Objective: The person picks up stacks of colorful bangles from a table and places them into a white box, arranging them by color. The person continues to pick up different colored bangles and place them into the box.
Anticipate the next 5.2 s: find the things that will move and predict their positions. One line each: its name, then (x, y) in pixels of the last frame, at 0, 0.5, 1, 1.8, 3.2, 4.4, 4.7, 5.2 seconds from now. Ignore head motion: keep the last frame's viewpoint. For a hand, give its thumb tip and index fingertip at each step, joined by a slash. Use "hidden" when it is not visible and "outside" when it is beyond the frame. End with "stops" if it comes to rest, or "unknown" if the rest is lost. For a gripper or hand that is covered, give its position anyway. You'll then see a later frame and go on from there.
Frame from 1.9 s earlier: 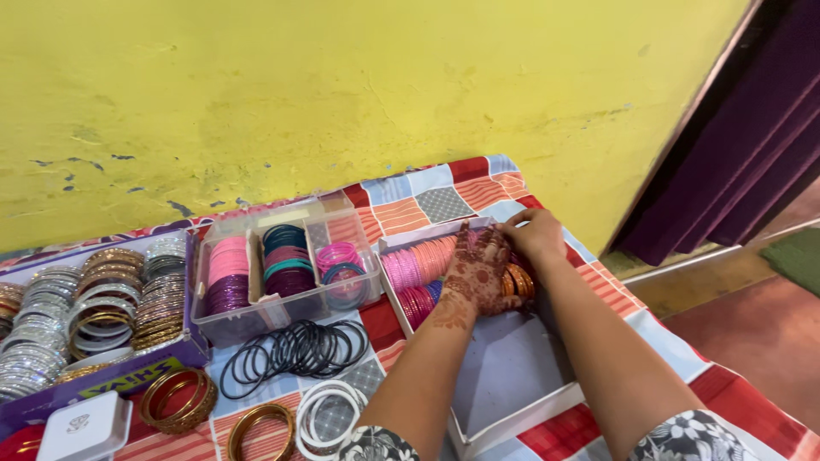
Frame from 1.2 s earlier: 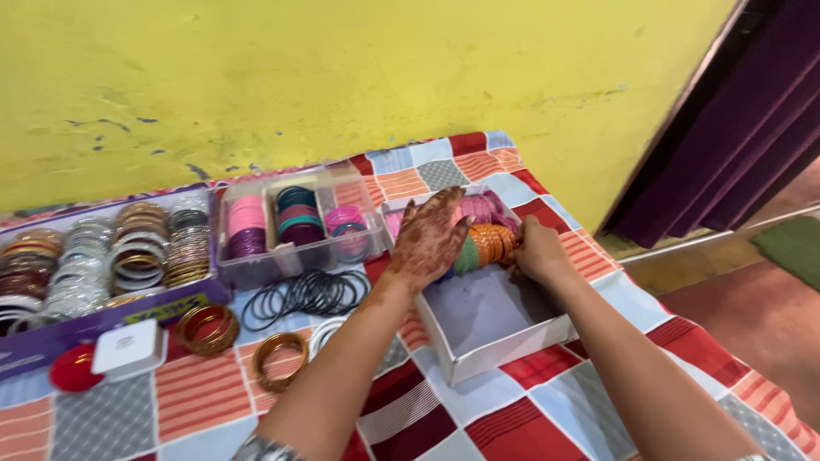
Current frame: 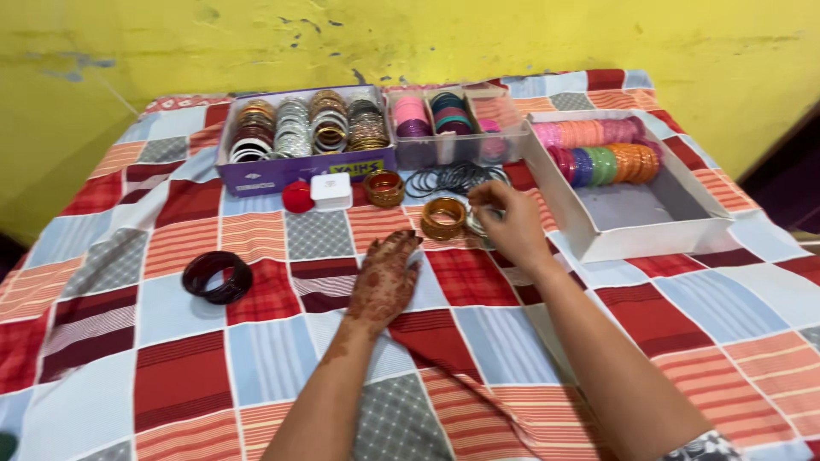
stack of wide gold bangles: (443, 218) (438, 220) (435, 225) (391, 235) (402, 239) (421, 248) (443, 258) (447, 255)
thin orange bangles: hidden hidden (441, 218) (438, 238) (460, 256) hidden hidden hidden
left hand: (417, 267)/(415, 238) (428, 266)/(416, 236) (411, 242)/(415, 239) (400, 242)/(395, 228) (425, 249)/(416, 226) (426, 263)/(410, 231) (431, 249)/(419, 230) (390, 200)/(389, 178)
right hand: (472, 208)/(473, 193) (433, 240)/(431, 203) (428, 248)/(435, 200) (448, 231)/(444, 215) (463, 238)/(457, 218) (455, 221)/(434, 222) (451, 226)/(437, 223) (450, 226)/(453, 209)

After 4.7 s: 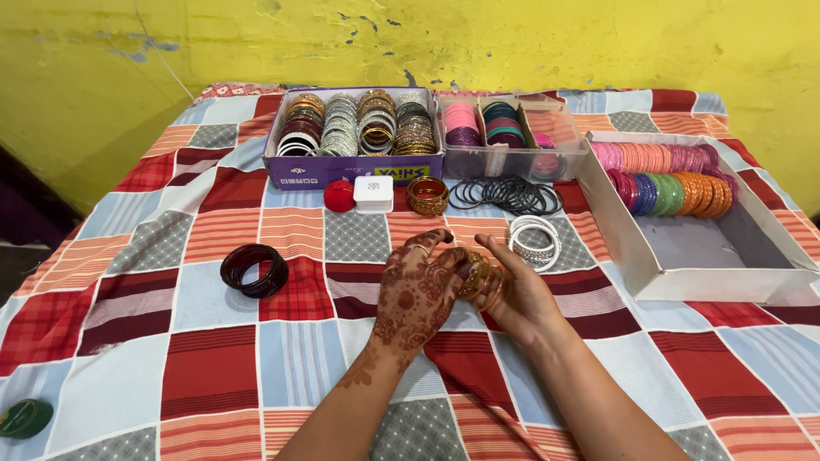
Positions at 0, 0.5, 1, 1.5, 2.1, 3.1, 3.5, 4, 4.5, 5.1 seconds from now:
stack of wide gold bangles: (477, 275) (483, 272) (482, 257) (481, 257) (477, 257) (455, 255) (434, 244) stops
stack of ornate gold bangles with red lining: (427, 196) (433, 195) (412, 212) (455, 245) (451, 252) (431, 250) (411, 239) stops
thin orange bangles: hidden hidden (506, 271) (496, 270) hidden (488, 259) (518, 316) (671, 202) hidden hidden
left hand: (468, 268)/(458, 245) (429, 208)/(430, 186) (429, 219)/(419, 194) (470, 261)/(453, 236) (490, 275)/(454, 246) (476, 270)/(463, 253) (449, 260)/(432, 247) (450, 262)/(433, 240) stops
right hand: (492, 245)/(476, 239) (490, 244)/(494, 226) (549, 218)/(490, 214) (542, 219)/(486, 214) (515, 229)/(463, 218) (491, 263)/(490, 236) (512, 311)/(496, 269) (670, 192)/(669, 168) (637, 215)/(638, 200) (662, 176)/(664, 167)

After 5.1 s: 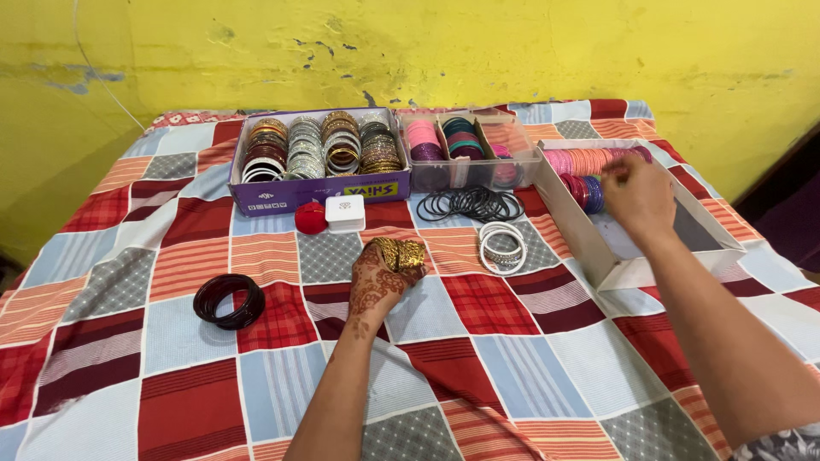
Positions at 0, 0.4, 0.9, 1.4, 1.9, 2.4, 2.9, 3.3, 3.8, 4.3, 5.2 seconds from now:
stack of wide gold bangles: (410, 256) (400, 237) (407, 242) (431, 207) (426, 142) (425, 124) (383, 97) (381, 90) (376, 97) (342, 115) (353, 104)
stack of ornate gold bangles with red lining: (386, 252) (372, 237) (374, 229) (395, 196) (395, 138) (393, 116) (358, 88) (353, 79) (351, 87) (325, 108) (321, 120)
left hand: (426, 270)/(402, 250) (420, 248)/(385, 230) (406, 248)/(403, 227) (366, 214)/(360, 212) (319, 160)/(325, 141) (328, 148)/(337, 144) (326, 174)/(337, 160) (319, 179)/(333, 170) (321, 172)/(334, 169) (325, 169)/(339, 165) (321, 133)/(321, 122)
right hand: (603, 178)/(603, 170) (418, 228)/(433, 199) (394, 228)/(405, 199) (412, 182)/(418, 163) (404, 160)/(403, 133) (406, 140)/(400, 120) (370, 121)/(361, 101) (366, 114)/(357, 96) (363, 117)/(354, 100) (342, 136)/(325, 115) (349, 116)/(336, 100)

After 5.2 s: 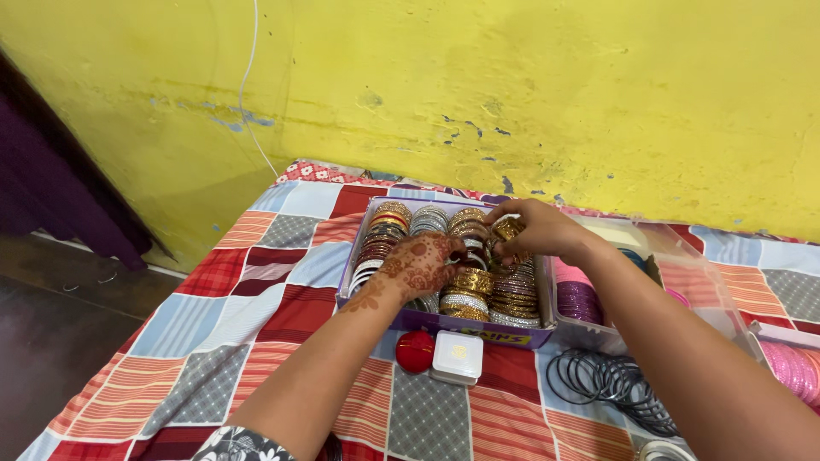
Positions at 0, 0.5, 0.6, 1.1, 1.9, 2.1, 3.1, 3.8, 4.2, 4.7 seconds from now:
stack of wide gold bangles: (507, 236) (490, 248) (484, 251) (491, 250) hidden hidden hidden (516, 259) (508, 265) (507, 244)
left hand: (459, 269)/(462, 250) (459, 276)/(462, 272) (459, 273)/(460, 263) (461, 254)/(466, 237) (452, 261)/(440, 250) (453, 264)/(450, 253) (446, 258)/(459, 240) (446, 288)/(450, 286) (453, 298)/(461, 287) (449, 274)/(465, 257)
right hand: (500, 254)/(486, 224) (487, 260)/(472, 236) (480, 260)/(462, 236) (488, 234)/(481, 218) (475, 280)/(476, 262) (473, 273)/(480, 265) (476, 269)/(490, 259) (505, 242)/(496, 230) (502, 264)/(489, 244) (508, 263)/(495, 230)

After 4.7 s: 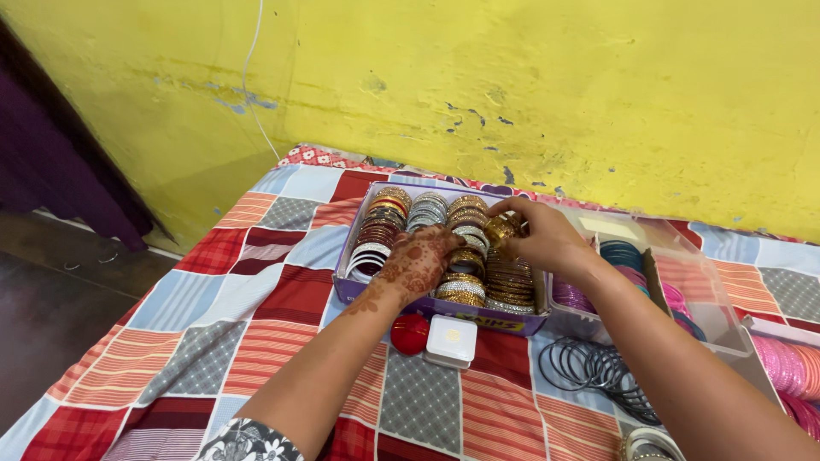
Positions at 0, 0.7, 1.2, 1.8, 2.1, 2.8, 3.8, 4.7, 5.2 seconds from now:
stack of wide gold bangles: (504, 229) (502, 236) (483, 241) (508, 222) (483, 245) (370, 262) hidden (373, 284) (373, 284)
left hand: (446, 257)/(463, 241) (454, 259)/(467, 241) (454, 262)/(468, 244) (394, 233)/(410, 230) (373, 263)/(391, 255) (327, 252)/(349, 233) (374, 280)/(378, 254) (369, 283)/(375, 263) (388, 278)/(394, 269)
right hand: (504, 247)/(493, 215) (511, 234)/(498, 210) (497, 241)/(473, 218) (528, 222)/(511, 198) (502, 246)/(484, 217) (383, 259)/(361, 234) (399, 247)/(390, 242) (433, 286)/(403, 270) (434, 289)/(417, 273)

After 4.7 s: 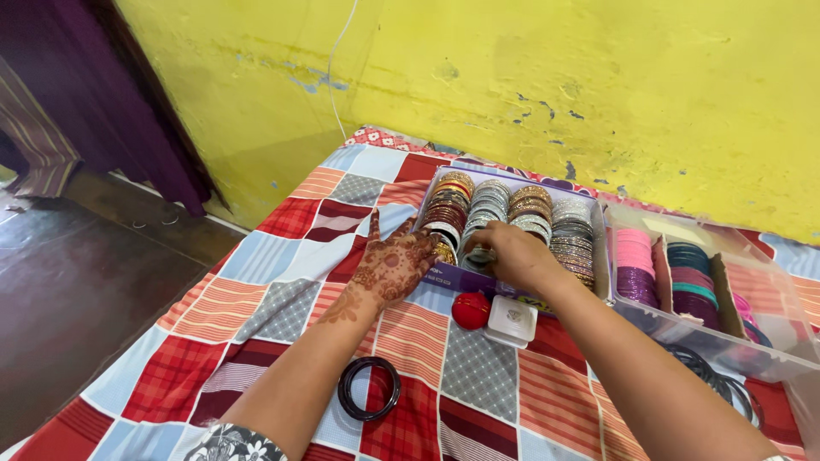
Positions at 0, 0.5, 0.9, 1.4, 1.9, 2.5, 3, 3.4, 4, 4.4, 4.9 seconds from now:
left hand: (435, 257)/(442, 239) (449, 256)/(454, 248) (451, 262)/(460, 261) (482, 239)/(481, 232) (494, 264)/(485, 242) (501, 296)/(486, 256) (513, 290)/(488, 263) (529, 262)/(490, 219) (509, 284)/(535, 256) (597, 409)/(586, 367) (628, 443)/(616, 419)
right hand: (493, 267)/(465, 249) (495, 269)/(478, 253) (501, 260)/(493, 239) (522, 293)/(508, 270) (536, 289)/(526, 275) (556, 296)/(546, 270) (547, 289)/(537, 274) (543, 285)/(532, 275) (561, 296)/(554, 275) (605, 389)/(595, 374) outside/(747, 460)

